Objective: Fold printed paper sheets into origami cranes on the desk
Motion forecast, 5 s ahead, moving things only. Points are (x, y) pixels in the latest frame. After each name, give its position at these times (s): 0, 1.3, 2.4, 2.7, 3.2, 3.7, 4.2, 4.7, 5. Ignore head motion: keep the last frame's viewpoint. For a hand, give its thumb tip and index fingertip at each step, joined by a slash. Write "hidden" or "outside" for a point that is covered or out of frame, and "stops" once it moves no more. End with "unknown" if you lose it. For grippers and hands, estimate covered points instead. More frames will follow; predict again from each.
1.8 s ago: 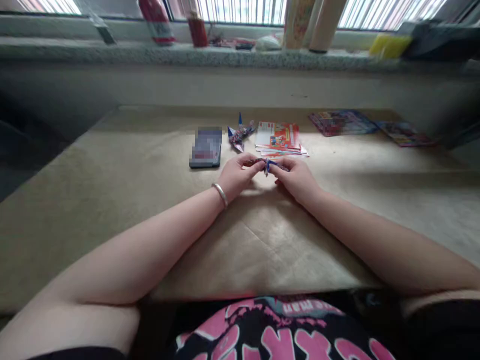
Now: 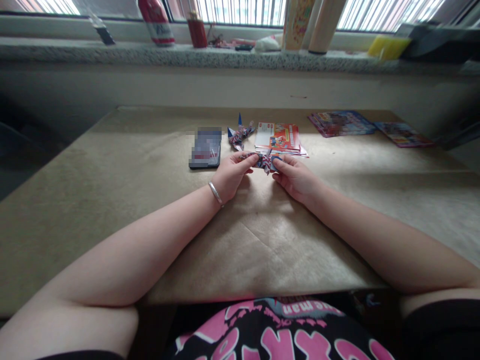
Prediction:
blue patterned origami crane: (265, 162) (266, 162) (266, 159) (268, 153) (271, 159) (261, 176) (258, 171) (245, 158) (246, 157)
left hand: (262, 156)/(260, 159) (261, 156)/(259, 158) (255, 155)/(257, 159) (254, 166)/(256, 161) (252, 162)/(259, 153) (250, 148)/(259, 150) (256, 156)/(255, 158) (239, 152)/(237, 151) (241, 150)/(238, 151)
right hand: (272, 160)/(274, 164) (273, 158)/(268, 160) (274, 158)/(275, 160) (280, 168)/(281, 158) (281, 169)/(283, 162) (275, 171)/(267, 162) (281, 164)/(277, 154) (288, 158)/(282, 151) (288, 158)/(282, 151)

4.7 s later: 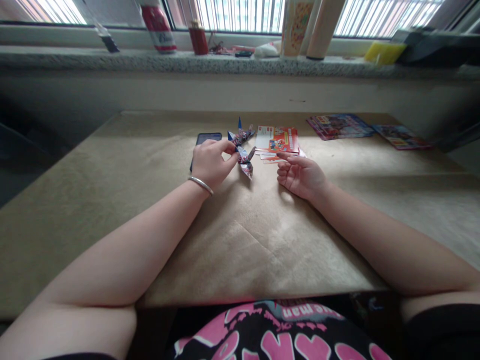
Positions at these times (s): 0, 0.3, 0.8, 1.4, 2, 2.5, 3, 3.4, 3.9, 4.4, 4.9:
blue patterned origami crane: (245, 161) (245, 160) (246, 150) (243, 146) stops
blue patterned origami crane: (241, 138) (241, 138) (243, 131) (236, 127) stops
printed paper sheet, orange and blue sides: (277, 139) (277, 139) (277, 139) (277, 139) (275, 138) (277, 142) (277, 143) (273, 160) (271, 173) (268, 176) (268, 187)
left hand: (238, 155)/(236, 154) (240, 153)/(237, 154) (241, 143)/(236, 144) (242, 152)/(238, 147) (248, 181)/(246, 173) (248, 182)/(248, 173) (249, 182)/(248, 174) (250, 183)/(252, 166) (255, 189)/(261, 176) (252, 186)/(253, 171) (256, 198)/(262, 181)
right hand: (286, 161)/(280, 154) (286, 161)/(280, 154) (285, 161)/(279, 155) (284, 162)/(279, 155) (289, 164)/(282, 156) (294, 161)/(290, 157) (295, 159)/(298, 164) (278, 179)/(282, 182) (275, 196)/(273, 189) (282, 193)/(277, 188) (278, 199)/(279, 200)

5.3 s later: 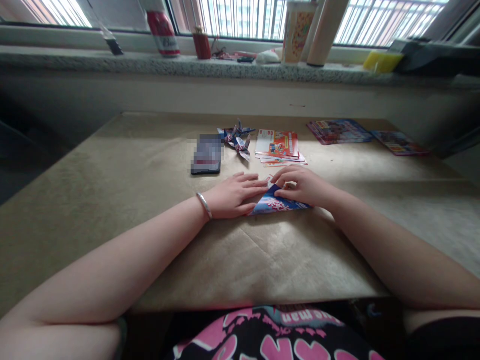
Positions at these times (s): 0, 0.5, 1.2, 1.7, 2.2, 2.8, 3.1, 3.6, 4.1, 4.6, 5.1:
printed paper sheet, orange and blue sides: (273, 201) (273, 199) (275, 197) (273, 195) (272, 193) (271, 188) (271, 188) (270, 186) (266, 186) stops
left hand: (255, 205)/(270, 192) (255, 189)/(264, 183) (263, 199)/(269, 191) (263, 197)/(269, 187) (263, 213)/(268, 189) (245, 191)/(256, 182) (253, 181)/(257, 186) (254, 188)/(257, 178) (258, 180)/(260, 182) (257, 179)/(258, 172) (255, 175)/(255, 172)
right hand: (275, 194)/(278, 195) (273, 193)/(276, 192) (274, 184)/(276, 184) (274, 185)/(276, 181) (276, 188)/(277, 181) (276, 187)/(277, 180) (276, 187)/(276, 180) (276, 180)/(276, 175) (271, 178)/(267, 170) (271, 174)/(273, 171) (270, 174)/(271, 171)

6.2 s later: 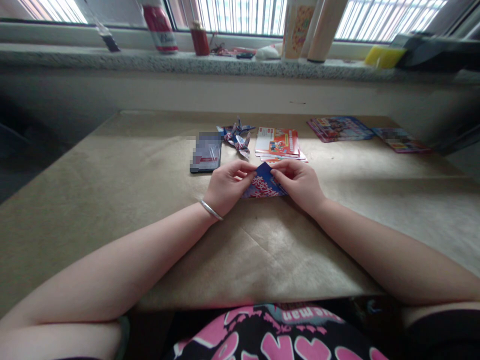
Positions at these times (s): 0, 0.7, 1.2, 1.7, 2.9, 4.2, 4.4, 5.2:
left hand: (257, 174)/(257, 171) (257, 177)/(257, 173) (258, 186)/(260, 181) (262, 197)/(265, 178) (262, 203)/(268, 190) stops
right hand: (270, 172)/(269, 171) (266, 168)/(266, 170) (262, 171)/(265, 175) (265, 163)/(266, 166) (266, 162)/(267, 166) (275, 189)/(270, 191) (278, 189)/(272, 192) (306, 188)/(298, 193)

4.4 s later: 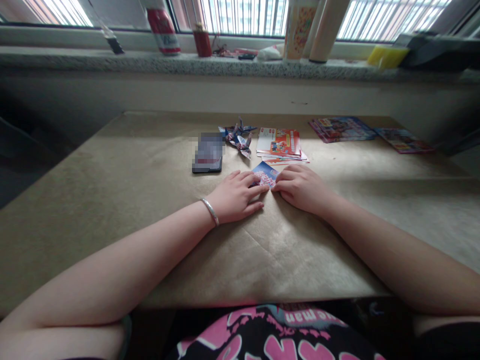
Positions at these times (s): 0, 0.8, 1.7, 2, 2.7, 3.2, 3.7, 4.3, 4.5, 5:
left hand: (264, 205)/(269, 189) (263, 205)/(268, 189) (265, 202)/(275, 185) (266, 198)/(270, 187) (248, 190)/(249, 191) (235, 187)/(232, 192) (232, 184)/(226, 190) (258, 191)/(265, 188) (259, 191)/(265, 187) (244, 188)/(250, 191)
right hand: (278, 189)/(272, 192) (306, 189)/(298, 193) (282, 189)/(273, 190) (282, 188)/(275, 190) (282, 188)/(275, 190) (283, 189)/(276, 191) (284, 189)/(276, 191) (278, 188)/(269, 188) (279, 187)/(272, 187) (296, 185)/(286, 190)

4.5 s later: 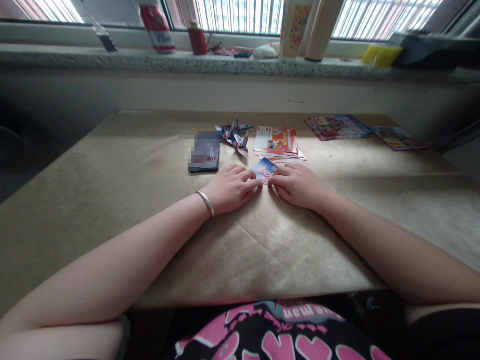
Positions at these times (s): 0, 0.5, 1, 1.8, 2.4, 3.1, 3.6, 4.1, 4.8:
printed paper sheet, orange and blue sides: (264, 172) (265, 174) (265, 174) (265, 175) (261, 171) (265, 172) (267, 170) (267, 168) (270, 194)
left hand: (255, 190)/(262, 186) (240, 187)/(246, 190) (229, 187)/(234, 191) (224, 187)/(227, 192) (248, 190)/(257, 185) (240, 182)/(238, 182) (247, 183)/(248, 175) (253, 189)/(259, 191) (262, 208)/(265, 186)
right hand: (276, 185)/(268, 186) (292, 183)/(283, 188) (305, 180)/(298, 188) (310, 180)/(305, 189) (269, 188)/(258, 187) (282, 176)/(277, 172) (277, 180)/(273, 160) (287, 170)/(281, 172) (280, 183)/(273, 181)

